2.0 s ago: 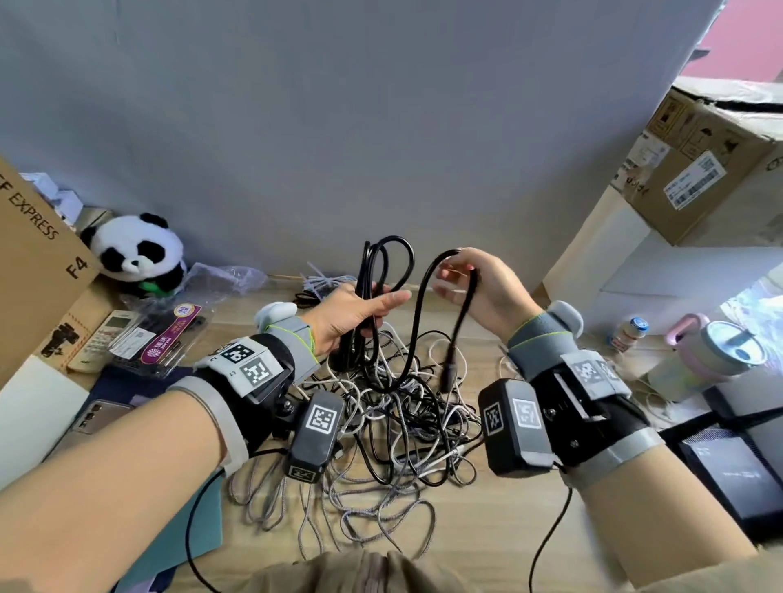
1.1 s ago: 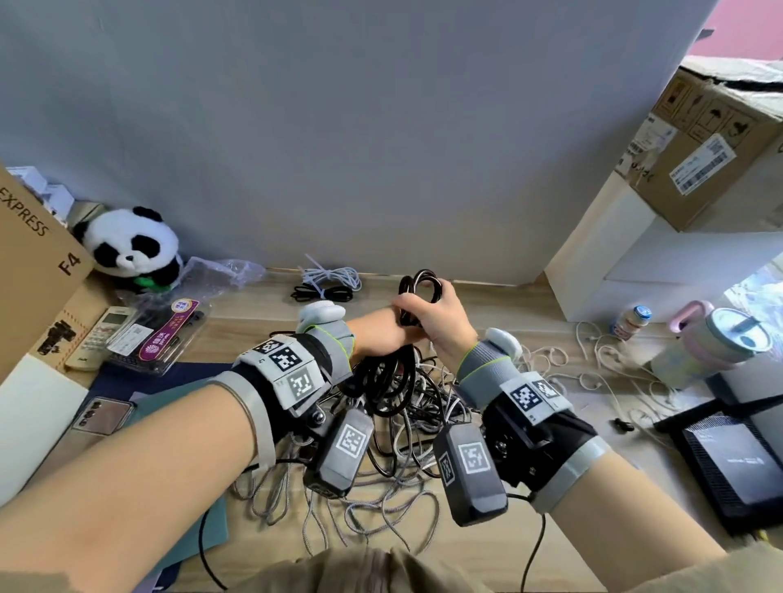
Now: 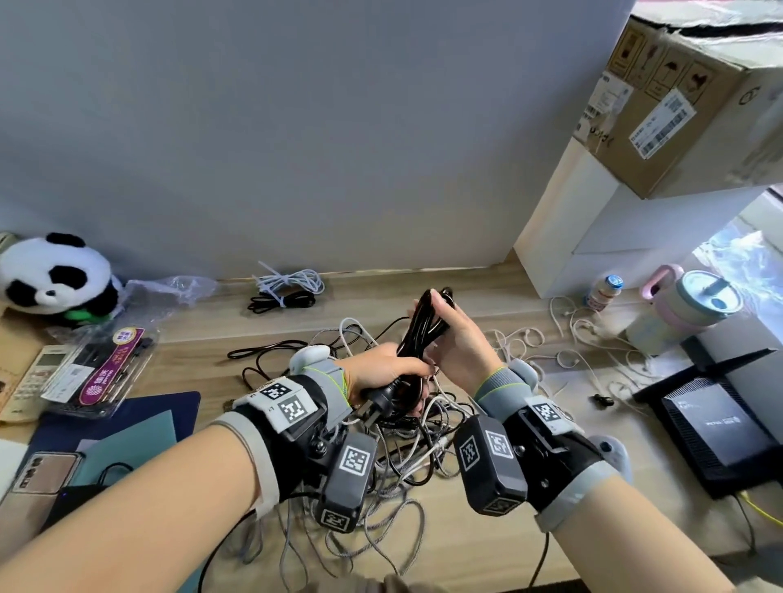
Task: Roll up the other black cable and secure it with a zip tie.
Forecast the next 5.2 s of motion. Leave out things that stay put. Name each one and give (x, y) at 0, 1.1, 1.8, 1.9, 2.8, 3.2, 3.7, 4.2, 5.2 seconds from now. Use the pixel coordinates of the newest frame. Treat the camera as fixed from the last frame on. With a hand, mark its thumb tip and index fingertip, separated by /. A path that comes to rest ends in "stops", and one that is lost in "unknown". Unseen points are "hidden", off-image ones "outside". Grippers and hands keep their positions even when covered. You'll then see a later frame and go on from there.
thick black power cable: (411, 348) (423, 365) (387, 359) (381, 360) (341, 346) (337, 343) (337, 348) (337, 378) (352, 397)
white zip tie: hidden hidden (372, 308) (363, 305) (342, 314) (320, 322) (322, 325) (343, 331) (352, 374)
left hand: (431, 374)/(426, 385) (442, 378)/(434, 376) (382, 325)/(393, 381) (379, 330)/(389, 388) (327, 321)/(345, 357) (318, 315)/(337, 359) (319, 319)/(339, 357) (339, 346)/(341, 359) (353, 368)/(361, 373)
right hand: (430, 293)/(426, 297) (469, 375)/(467, 380) (402, 350)/(392, 363) (394, 348)/(382, 366) (340, 323)/(346, 343) (331, 318)/(338, 336) (322, 321)/(337, 341) (322, 337)/(326, 337) (330, 363)/(347, 361)

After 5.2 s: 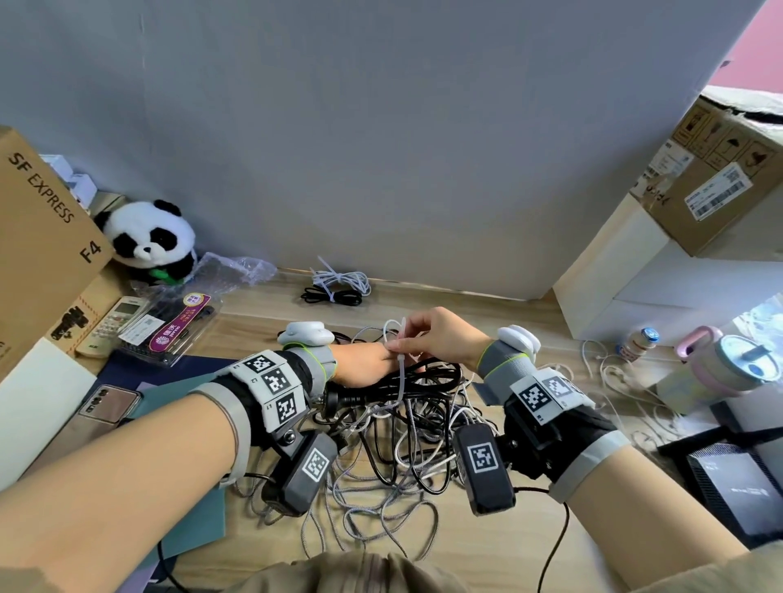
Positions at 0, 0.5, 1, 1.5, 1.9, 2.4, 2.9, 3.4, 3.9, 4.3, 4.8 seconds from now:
thick black power cable: (398, 383) (406, 382) (405, 386) (407, 388) (399, 383) (397, 371) (400, 320) (402, 317) (409, 319) (409, 328) (404, 341)
white zip tie: (401, 361) (416, 360) (414, 366) (409, 340) (410, 344) (408, 319) (394, 313) (405, 306) (411, 316) (410, 323) (406, 325)
left hand: (405, 355)/(407, 363) (409, 361)/(413, 378) (400, 361)/(398, 376) (411, 364)/(386, 382) (405, 361)/(398, 381) (416, 344)/(386, 374) (408, 338)/(409, 341) (409, 334)/(395, 319) (419, 333)/(416, 336) (416, 338)/(419, 346) (406, 329)/(414, 331)
right hand: (385, 347)/(400, 348) (402, 349)/(420, 349) (402, 335)/(420, 340) (397, 335)/(413, 342) (396, 344)/(406, 350) (391, 324)/(406, 333) (408, 306)/(411, 318) (418, 298)/(427, 312) (423, 311)/(436, 320) (423, 314)/(434, 321) (411, 321)/(429, 326)

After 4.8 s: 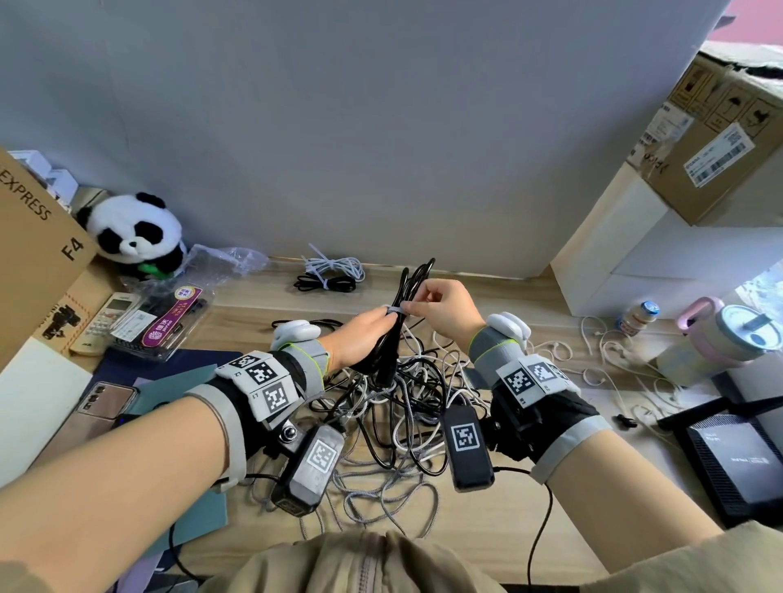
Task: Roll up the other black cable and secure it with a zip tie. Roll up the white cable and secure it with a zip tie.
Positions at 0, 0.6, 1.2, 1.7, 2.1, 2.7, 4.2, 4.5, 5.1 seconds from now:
thick black power cable: (394, 325) (381, 317) (395, 336) (395, 325) (364, 292) (312, 261) (349, 301) stops
white zip tie: (395, 309) (386, 310) (401, 331) (402, 324) (369, 296) (319, 281) (313, 279) (313, 279) hidden
white cable: hidden hidden hidden hidden hidden hidden (347, 369) (342, 336) (402, 286)
left hand: (395, 314)/(405, 316) (389, 322)/(395, 330) (390, 312)/(396, 345) (357, 293)/(378, 313) (340, 291)/(337, 303) (288, 298)/(286, 266) (337, 350)/(336, 367) (346, 289)/(329, 307) (401, 260)/(400, 268)
right hand: (400, 305)/(418, 309) (395, 297)/(399, 314) (411, 298)/(422, 290) (423, 309)/(424, 311) (397, 300)/(396, 300) (358, 294)/(366, 293) (396, 364)/(397, 370) (401, 383)/(405, 390) (405, 273)/(385, 281)

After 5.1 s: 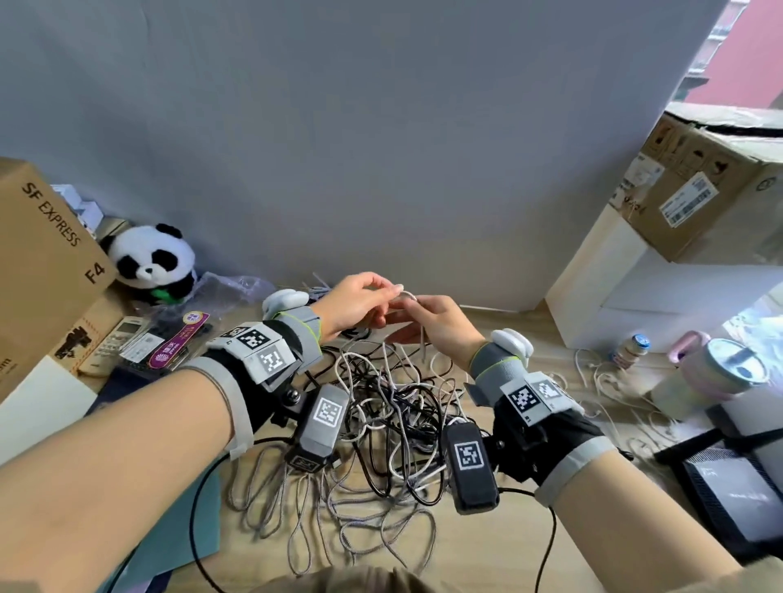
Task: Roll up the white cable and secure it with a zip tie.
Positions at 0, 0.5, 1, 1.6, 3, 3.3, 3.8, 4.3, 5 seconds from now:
white cable: (401, 312) (398, 298) (395, 302) (374, 276) (392, 249) (361, 165) (347, 233) (363, 258) (375, 251)
left hand: (400, 287)/(399, 295) (391, 306)/(397, 320) (383, 299)/(392, 306) (382, 266)/(381, 281) (408, 255)/(403, 263) (375, 166)/(374, 182) (355, 229)/(359, 249) (374, 261)/(379, 277) (392, 253)/(394, 277)
right hand: (403, 299)/(385, 307) (418, 282)/(394, 292) (407, 287)/(390, 300) (385, 318)/(354, 362) (408, 276)/(392, 276) (402, 308)/(412, 336) (475, 184)/(478, 223) (419, 252)/(431, 274) (405, 270)/(367, 303)

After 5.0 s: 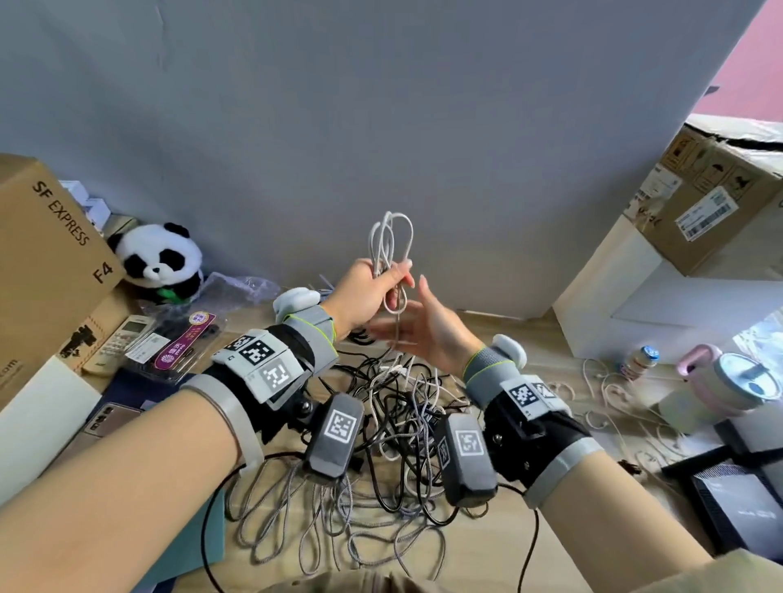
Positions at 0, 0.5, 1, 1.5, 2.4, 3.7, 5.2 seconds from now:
white cable: (390, 260) (375, 274) (413, 310) (447, 338) (478, 373) (464, 357) (403, 348)
white zip tie: hidden hidden hidden hidden (499, 455) (435, 340) (399, 312)
left hand: (407, 263)/(409, 288) (386, 275)/(382, 297) (433, 331)/(424, 330) (453, 357)/(460, 359) (478, 385)/(477, 389) (458, 342)/(456, 376) (395, 333)/(405, 345)
right hand: (418, 279)/(379, 312) (431, 275)/(444, 300) (431, 287)/(419, 296) (429, 323)/(439, 329) (526, 436)/(521, 425) (484, 350)/(472, 366) (410, 316)/(400, 322)

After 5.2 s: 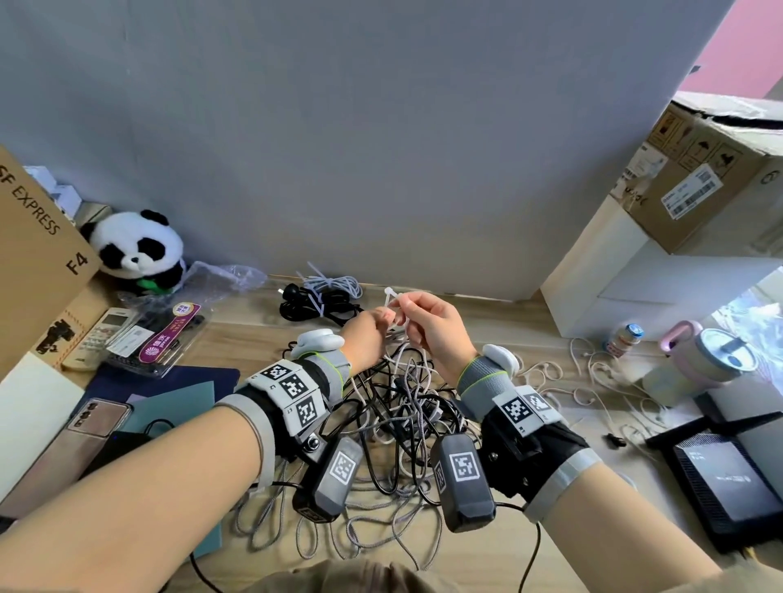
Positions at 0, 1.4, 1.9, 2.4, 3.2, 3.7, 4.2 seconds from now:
white cable: (395, 333) (398, 350) (397, 356) (400, 365) (396, 366) (406, 366) (398, 348)
white zip tie: (390, 297) (386, 324) (401, 349) (401, 330) (395, 317) (415, 307) (402, 305)
left hand: (386, 318)/(398, 330) (379, 341)/(386, 357) (390, 331)/(399, 352) (399, 348)/(405, 363) (387, 363)/(393, 356) (399, 333)/(377, 331) (396, 346)/(404, 349)
right hand: (402, 300)/(392, 306) (387, 329)/(391, 330) (395, 326)/(406, 328) (397, 300)/(411, 306) (379, 340)/(393, 346) (402, 319)/(415, 329) (405, 317)/(403, 330)

